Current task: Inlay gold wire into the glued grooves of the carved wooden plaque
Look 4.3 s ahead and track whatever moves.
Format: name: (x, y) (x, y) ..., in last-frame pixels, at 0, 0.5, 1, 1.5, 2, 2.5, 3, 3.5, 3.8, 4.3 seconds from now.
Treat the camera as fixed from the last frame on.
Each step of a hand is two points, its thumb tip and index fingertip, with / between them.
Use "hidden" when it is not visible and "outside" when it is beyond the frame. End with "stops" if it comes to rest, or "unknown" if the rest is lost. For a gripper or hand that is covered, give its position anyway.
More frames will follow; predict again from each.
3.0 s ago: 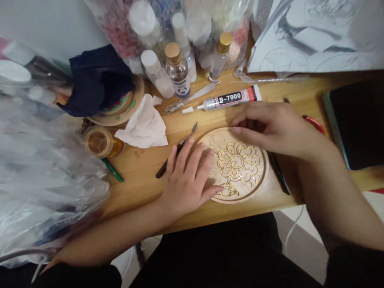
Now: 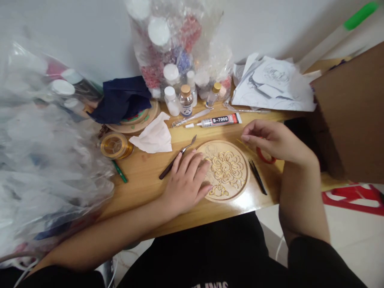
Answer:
short piece of gold wire: (241, 142) (240, 142) (253, 179) (245, 192) (220, 197) (218, 191) (216, 189) (218, 184) (217, 183) (214, 178)
left hand: (211, 184)/(208, 164) (211, 183)/(208, 163) (211, 184)/(207, 169) (217, 202)/(213, 182) (219, 197)/(215, 187) (212, 190)/(210, 193) (213, 190)/(209, 192) (210, 182)/(204, 188) (210, 182)/(206, 186) (206, 177)/(203, 182)
right hand: (242, 137)/(243, 140) (242, 138)/(244, 142) (257, 181)/(255, 181) (251, 191)/(251, 189) (224, 199)/(224, 198) (228, 189)/(225, 181) (223, 194)/(217, 189) (227, 189)/(222, 185) (227, 189)/(220, 184) (225, 183)/(218, 181)

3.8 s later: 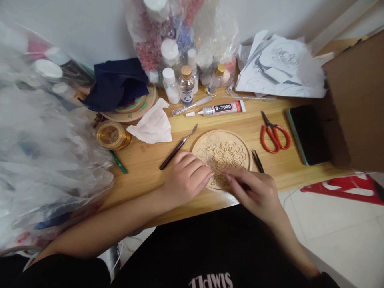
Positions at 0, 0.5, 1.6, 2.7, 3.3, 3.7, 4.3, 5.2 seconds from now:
short piece of gold wire: (219, 173) (216, 167) (225, 142) (219, 143) (218, 145) (217, 145) (217, 146) (216, 149)
left hand: (212, 171)/(208, 176) (208, 166)/(205, 172) (169, 240)/(171, 249) (202, 158)/(205, 147) (198, 152)/(203, 151) (199, 153)/(205, 152) (199, 154)/(205, 152) (201, 154)/(203, 154)
right hand: (229, 178)/(222, 174) (228, 173)/(221, 170) (233, 141)/(228, 142) (225, 145)/(222, 144) (224, 146)/(220, 145) (223, 147)/(220, 145) (223, 147)/(219, 145) (222, 152)/(218, 151)

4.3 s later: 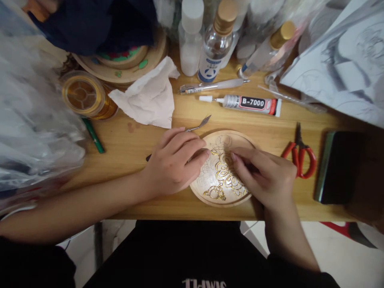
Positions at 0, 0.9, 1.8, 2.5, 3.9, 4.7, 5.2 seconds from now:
short piece of gold wire: (226, 153) (225, 159) (225, 162) (222, 163) (218, 165) stops
left hand: (200, 158)/(209, 157) (203, 158)/(205, 161) (204, 164)/(208, 168) (209, 168)/(211, 168) (211, 175)/(210, 177) (213, 177)/(209, 176) (209, 172)/(205, 173)
right hand: (234, 157)/(229, 153) (232, 165)/(227, 164) (231, 166)/(226, 165) (231, 166)/(228, 165) (227, 169)/(223, 169) (230, 169)/(226, 168) (231, 169)/(227, 169)

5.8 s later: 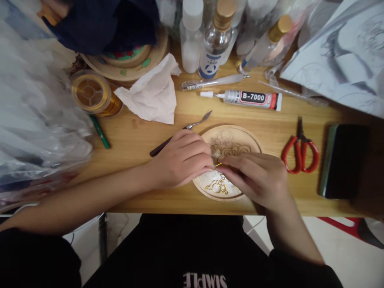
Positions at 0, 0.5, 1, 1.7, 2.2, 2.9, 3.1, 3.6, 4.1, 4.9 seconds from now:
short piece of gold wire: (218, 165) (217, 164) (225, 143) (222, 140) (222, 140) (222, 140) (222, 140) (224, 142) hidden hidden
left hand: (213, 167)/(209, 167) (213, 164)/(207, 164) (204, 151)/(207, 151) (204, 152)/(211, 151) (205, 157)/(212, 150) (207, 159)/(212, 150) (209, 161)/(211, 150) (209, 163)/(211, 149) (210, 164)/(212, 153) (208, 163)/(209, 151)
right hand: (217, 169)/(221, 163) (221, 166)/(222, 167) (232, 146)/(224, 143) (231, 146)/(222, 141) (232, 145)/(223, 141) (232, 145)/(223, 140) (231, 145)/(223, 139) (233, 145)/(229, 136) (314, 167)/(309, 164) (216, 149)/(215, 148)

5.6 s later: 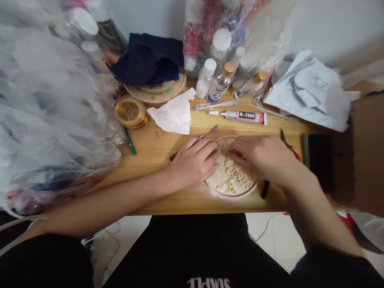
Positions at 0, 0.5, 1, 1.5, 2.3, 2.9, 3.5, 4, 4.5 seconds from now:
black tweezers: (266, 187) (266, 187) (266, 187) (266, 187) (278, 174) (255, 168) (243, 169) stops
left hand: (219, 163)/(220, 153) (219, 162)/(221, 154) (219, 161)/(221, 153) (218, 161)/(220, 155) (221, 167)/(221, 151) (226, 178)/(220, 150) stops
right hand: (233, 150)/(235, 155) (254, 134)/(253, 137) (276, 140)/(272, 139) (274, 173)/(280, 171) (259, 166)/(259, 154) (234, 160)/(235, 150) (228, 156)/(233, 146) (226, 157)/(230, 149) (225, 157)/(229, 150)

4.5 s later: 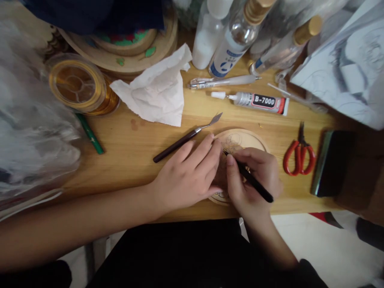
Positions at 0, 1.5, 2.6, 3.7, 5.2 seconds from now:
black tweezers: (250, 177) (246, 178) (275, 158) (266, 160) (268, 160)
left hand: (225, 184)/(220, 151) (225, 183)/(220, 150) (221, 176)/(225, 151) (219, 175)/(224, 151) (219, 173)/(222, 151)
right hand: (228, 161)/(235, 154) (226, 162)/(227, 160) (262, 143)/(257, 144) (254, 143)/(253, 145) (257, 145)/(255, 146)

